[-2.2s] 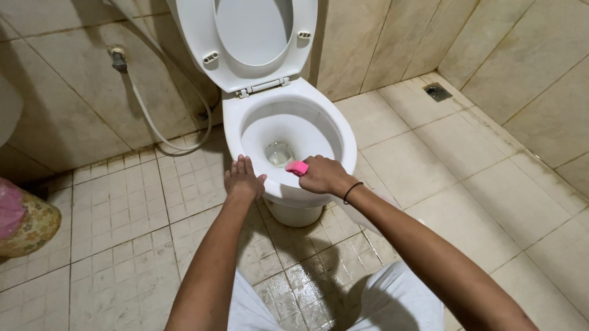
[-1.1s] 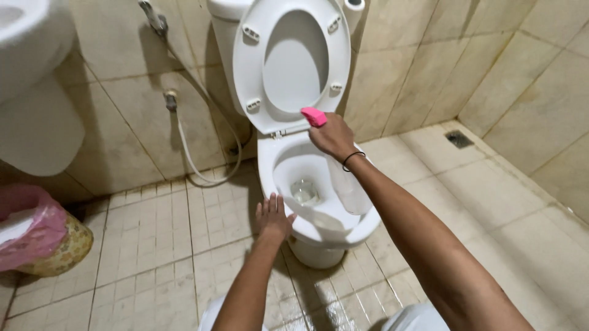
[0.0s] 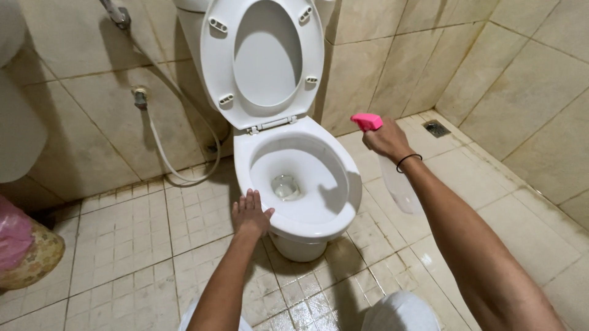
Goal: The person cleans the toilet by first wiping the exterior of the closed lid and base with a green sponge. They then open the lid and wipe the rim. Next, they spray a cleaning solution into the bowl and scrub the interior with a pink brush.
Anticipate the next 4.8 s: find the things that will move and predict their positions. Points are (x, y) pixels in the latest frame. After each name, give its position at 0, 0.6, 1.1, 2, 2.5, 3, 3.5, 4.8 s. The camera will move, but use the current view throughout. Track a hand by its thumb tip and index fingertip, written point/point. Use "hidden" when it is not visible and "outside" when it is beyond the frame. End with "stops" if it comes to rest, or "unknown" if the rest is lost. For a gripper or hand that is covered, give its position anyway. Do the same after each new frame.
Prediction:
clear spray bottle with pink trigger: (391, 171) (395, 198) (391, 225) (335, 201) (336, 222) (403, 229) (443, 230) outside
left hand: (270, 207)/(255, 191) (271, 208)/(255, 191) (270, 208)/(256, 190) (269, 214)/(245, 193) (242, 222)/(218, 205) (282, 203)/(264, 184) (326, 201)/(315, 182) outside
right hand: (369, 139)/(371, 140) (361, 174)/(361, 176) (337, 219)/(333, 219) (299, 174)/(301, 168) (293, 207)/(299, 207) (348, 217)/(335, 216) (396, 208)/(396, 209) outside

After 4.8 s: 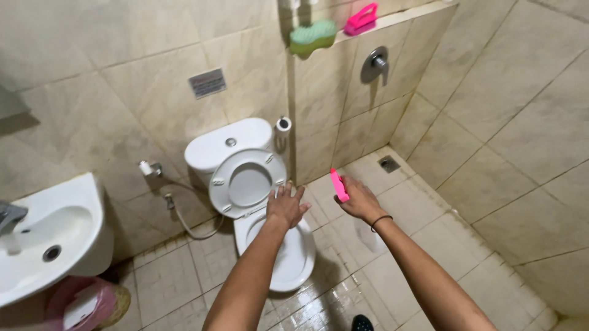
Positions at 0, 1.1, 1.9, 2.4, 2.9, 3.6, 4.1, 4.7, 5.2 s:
clear spray bottle with pink trigger: (361, 221) (421, 76) (424, 26) outside outside (388, 5) (387, 14) (389, 10) outside
pink scrub brush: (362, 20) (362, 20) (362, 20) (337, 34) (336, 46) (333, 47) (339, 45) (338, 43) (337, 52)
left hand: (310, 205)/(301, 186) (370, 97)/(359, 81) (369, 57)/(361, 40) (348, 39)/(338, 23) (338, 45)/(334, 36) (336, 48)/(332, 42) (343, 44)/(339, 37) (341, 41)/(338, 34) (341, 50)/(339, 36)
right hand: (337, 196)/(339, 179) (402, 65)/(416, 58) (414, 11)/(435, 4) outside outside (377, 2)/outside (376, 15)/(386, 2) (381, 11)/outside (351, 38)/(344, 26)

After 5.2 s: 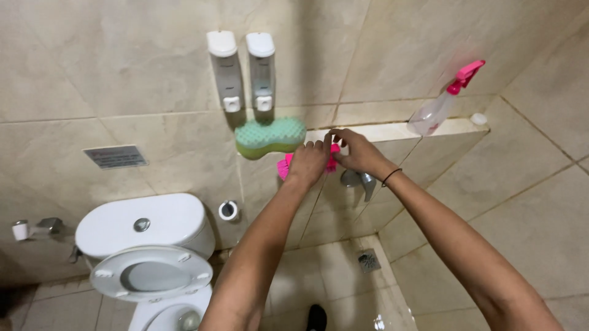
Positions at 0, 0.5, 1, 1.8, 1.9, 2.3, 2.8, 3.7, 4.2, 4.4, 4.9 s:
pink scrub brush: (308, 162) (266, 222) (239, 304) outside outside outside outside outside outside outside outside
left hand: (321, 155)/(325, 134) (284, 212)/(284, 203) (233, 289)/(240, 277) outside outside outside outside outside outside outside outside
right hand: (333, 152)/(331, 130) (291, 222)/(292, 207) (249, 300)/(255, 285) outside outside outside outside outside outside outside outside

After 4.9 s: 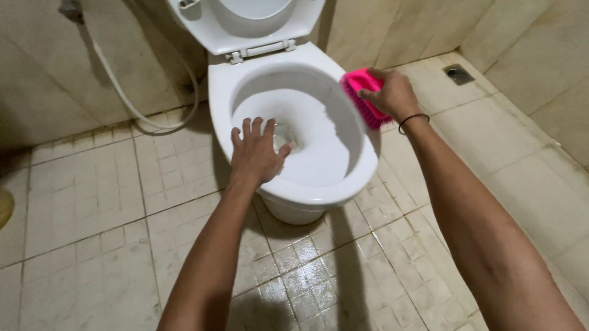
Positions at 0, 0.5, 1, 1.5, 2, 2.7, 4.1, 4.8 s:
pink scrub brush: (366, 97) (352, 103) (356, 94) (344, 84) (351, 76) (355, 73) (312, 53) (258, 76)
left hand: (290, 146)/(270, 121) (290, 137)/(271, 109) (312, 117)/(303, 88) (324, 86)/(333, 51) (338, 72)/(342, 60) (341, 66)/(345, 57) (310, 47)/(308, 39) (249, 80)/(247, 63)
right hand: (359, 95)/(369, 70) (345, 106)/(353, 76) (348, 93)/(358, 66) (339, 87)/(338, 57) (347, 80)/(357, 65) (349, 81)/(358, 73) (313, 55)/(324, 46) (253, 84)/(262, 68)

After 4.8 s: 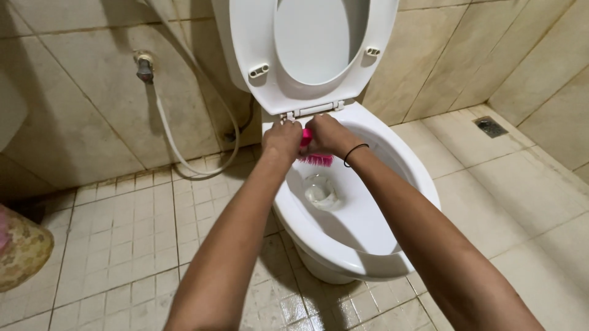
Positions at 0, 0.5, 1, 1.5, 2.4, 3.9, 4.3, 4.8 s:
pink scrub brush: (306, 145) (285, 147) (291, 173) (291, 159) (305, 195) (347, 244) (347, 246) (354, 250)
left hand: (295, 147)/(293, 131) (271, 152)/(274, 137) (270, 173)/(273, 162) (273, 159)/(276, 152) (287, 184)/(290, 174) (329, 264)/(329, 229) (326, 264)/(327, 236) (334, 268)/(337, 241)
right hand: (302, 155)/(311, 139) (278, 159)/(282, 135) (292, 186)/(304, 168) (290, 172)/(299, 154) (305, 213)/(314, 190) (354, 260)/(365, 234) (355, 264)/(364, 236) (361, 271)/(372, 242)

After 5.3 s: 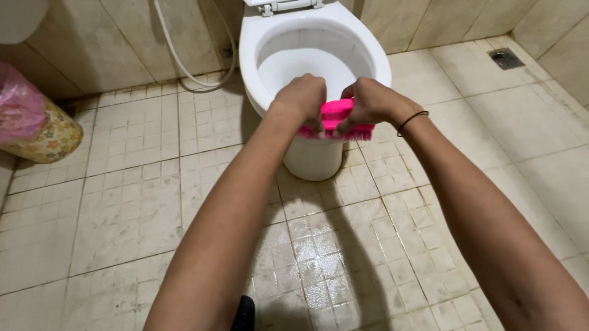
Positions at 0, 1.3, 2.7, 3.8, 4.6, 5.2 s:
pink scrub brush: (335, 120) (353, 100) (385, 75) (382, 83) (381, 87) (393, 80)
left hand: (314, 135)/(316, 113) (331, 114)/(338, 92) (370, 62)/(373, 58) (359, 85)/(366, 74) (357, 93)/(363, 79) (382, 63)/(388, 61)
right hand: (340, 136)/(346, 109) (352, 118)/(366, 96) (375, 81)/(392, 71) (374, 82)/(391, 83) (373, 90)/(384, 88) (383, 80)/(402, 80)

